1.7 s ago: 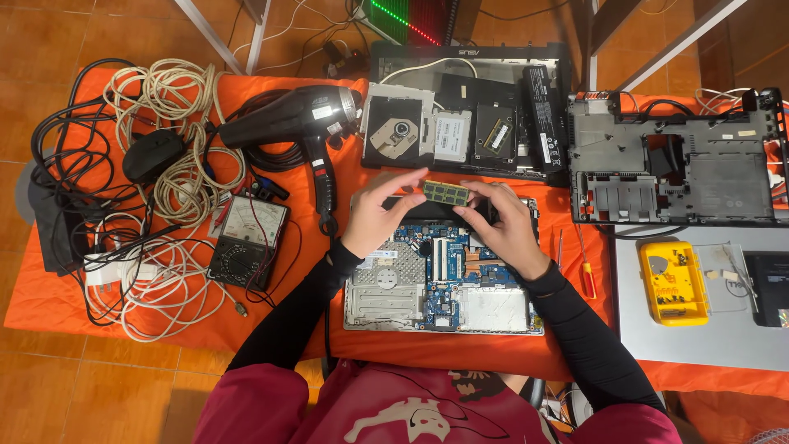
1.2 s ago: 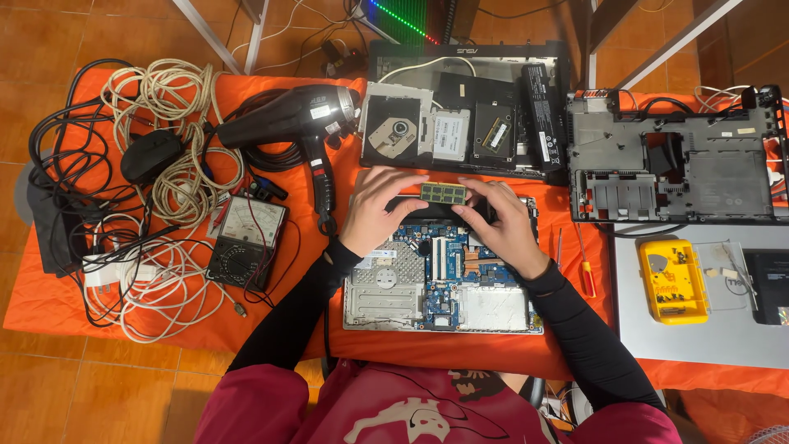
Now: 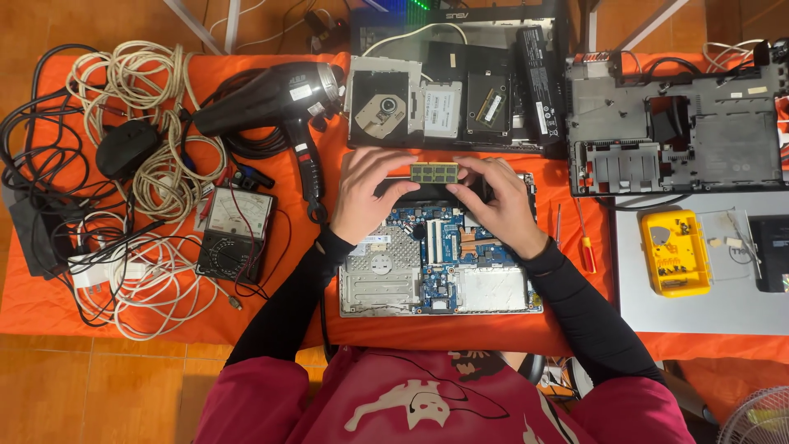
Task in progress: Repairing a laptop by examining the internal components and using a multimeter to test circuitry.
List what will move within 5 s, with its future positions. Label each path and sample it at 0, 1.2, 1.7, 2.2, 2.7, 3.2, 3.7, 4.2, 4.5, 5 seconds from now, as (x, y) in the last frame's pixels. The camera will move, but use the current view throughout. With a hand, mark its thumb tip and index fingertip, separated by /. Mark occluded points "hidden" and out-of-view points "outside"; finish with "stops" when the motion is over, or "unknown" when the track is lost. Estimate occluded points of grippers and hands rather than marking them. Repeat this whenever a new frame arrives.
green RAM stick: (434, 173) (432, 175) (442, 159) (440, 159) (484, 134) (478, 136) (483, 134) (479, 142) (476, 141) (485, 139)
left hand: (416, 188)/(411, 157) (414, 182)/(415, 151) (368, 147)/(368, 131) (379, 198)/(376, 194) (395, 187)/(380, 183) (399, 192)/(384, 186) (394, 184)/(385, 180) stops
right hand: (452, 190)/(459, 160) (449, 194)/(460, 169) (461, 180)/(476, 161) (463, 176)/(477, 155) (489, 157)/(510, 149) (485, 162)/(503, 154) (488, 158)/(507, 152) (485, 155)/(505, 151) (479, 154)/(503, 148) (496, 146)/(513, 143)

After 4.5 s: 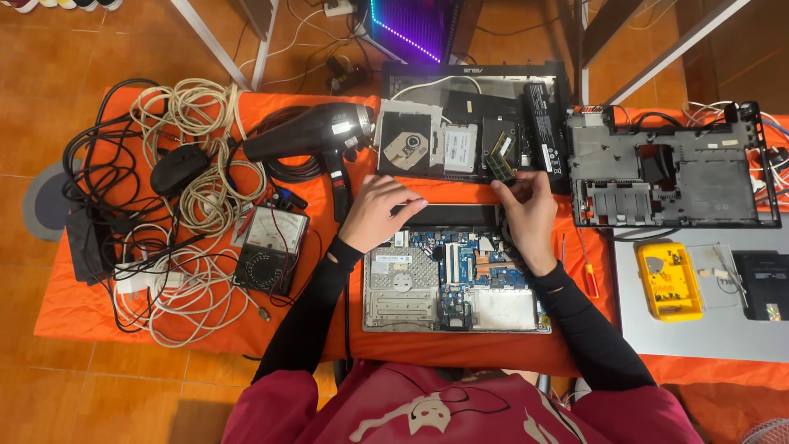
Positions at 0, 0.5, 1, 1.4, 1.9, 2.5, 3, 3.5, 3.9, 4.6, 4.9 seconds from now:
green RAM stick: (499, 166) (507, 163) (488, 154) (456, 156) stops
red multimeter probe: (244, 223) (244, 223) hidden hidden hidden (235, 200) (235, 192) (387, 146) (484, 165) (481, 207) (495, 209)
black multimeter probe: hidden hidden hidden hidden (140, 247) (190, 221) (185, 226) (278, 169) (382, 174) (382, 203) (384, 197)
left hand: (423, 206)/(416, 203) (425, 206)/(417, 203) (424, 208)/(419, 202) (374, 291)/(375, 271) (163, 250)/(130, 232) (206, 217)/(189, 207) (183, 228)/(175, 217) (271, 173)/(267, 160) (383, 174)/(389, 156) (386, 204)/(392, 200) (384, 201)/(393, 194)
right hand: (496, 183)/(517, 179) (512, 176)/(526, 174) (505, 173)/(526, 159) (520, 195)/(527, 187) (467, 185)/(464, 180) (248, 177)/(256, 170) (231, 188)/(236, 184) (390, 157)/(400, 158) (470, 202)/(468, 177) (475, 216)/(470, 199) (488, 210)/(482, 194)

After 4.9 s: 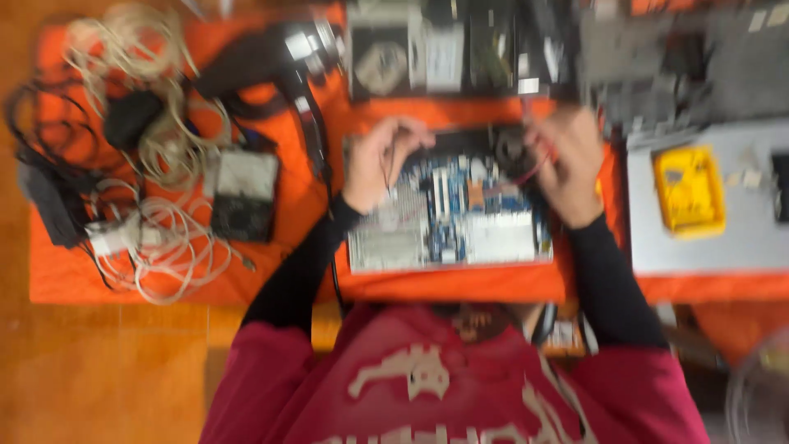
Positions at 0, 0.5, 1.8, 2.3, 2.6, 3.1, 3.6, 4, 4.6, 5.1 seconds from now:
red multimeter probe: (539, 136) (509, 212) (472, 221) (475, 221) (476, 222) (478, 223) (484, 225) (484, 227) (473, 237) (481, 234)
black multimeter probe: (407, 132) (456, 140) (460, 150) (457, 168) (457, 169) (458, 166) (467, 158) (463, 158) (457, 167) (466, 165)
left hand: (408, 136)/(417, 128) (461, 148)/(470, 136) (465, 176)/(475, 134) (465, 178)/(474, 152) (463, 179)/(471, 161) (465, 174)/(471, 159) (473, 173)/(475, 154) (472, 171)/(477, 154) (467, 176)/(467, 155) (475, 176)/(481, 155)
right hand: (532, 137)/(526, 118) (508, 212)/(508, 207) (472, 223)/(465, 213) (472, 224)/(465, 214) (473, 225)/(466, 215) (475, 224)/(469, 214) (479, 228)/(474, 216) (477, 230)/(469, 217) (467, 241)/(461, 237) (485, 236)/(478, 235)

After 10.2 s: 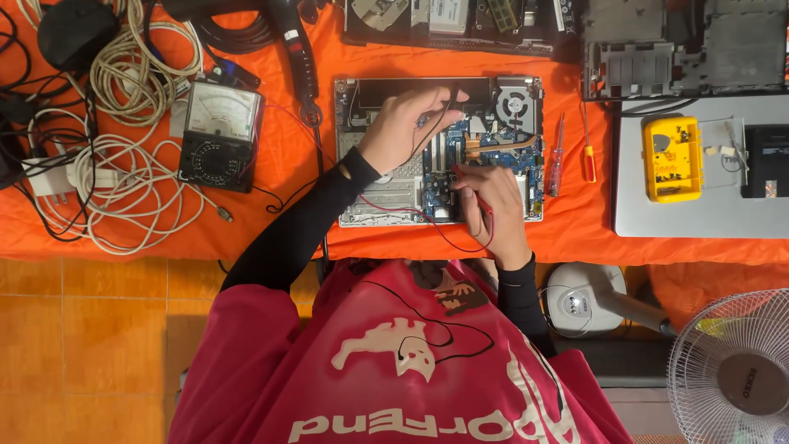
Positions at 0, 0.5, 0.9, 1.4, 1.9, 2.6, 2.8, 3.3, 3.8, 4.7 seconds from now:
red multimeter probe: (471, 187) (464, 183) (465, 186) (460, 186) (456, 195) (457, 195) (464, 194) (461, 189) (462, 187) (455, 192)
right hand: (467, 187)/(461, 186) (462, 185)/(454, 181) (460, 186)/(454, 180) (452, 192)/(446, 184) (454, 194)/(447, 193) (456, 194)/(452, 193) (460, 192)/(455, 190) (454, 190)/(450, 181) (456, 188)/(449, 185) (450, 195)/(446, 190)

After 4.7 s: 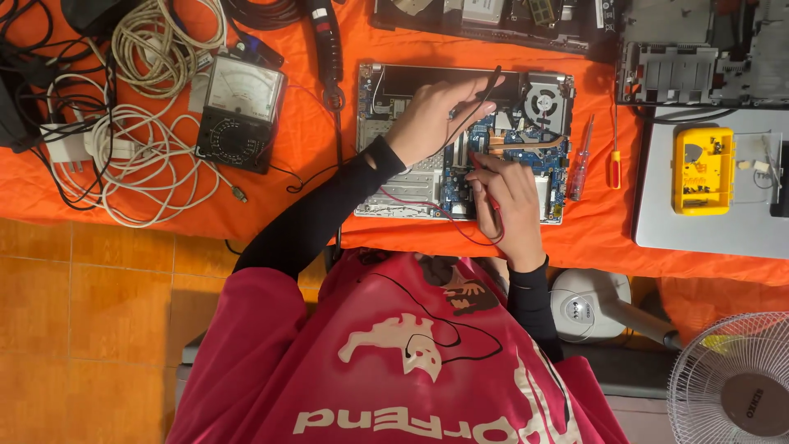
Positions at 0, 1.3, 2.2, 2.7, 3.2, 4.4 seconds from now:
red multimeter probe: (483, 180) (487, 176) (498, 186) (491, 196) (497, 196) (499, 192)
black multimeter probe: (489, 84) (487, 75) (486, 74) (479, 94) (483, 101) (479, 95)
left hand: (491, 108)/(500, 72) (490, 100)/(488, 69) (486, 99)/(485, 68) (486, 108)/(488, 81) (487, 114)/(493, 86) (489, 109)/(493, 86)
right hand: (478, 182)/(474, 177) (479, 178)/(481, 160) (494, 177)/(485, 170) (499, 184)/(487, 181) stops

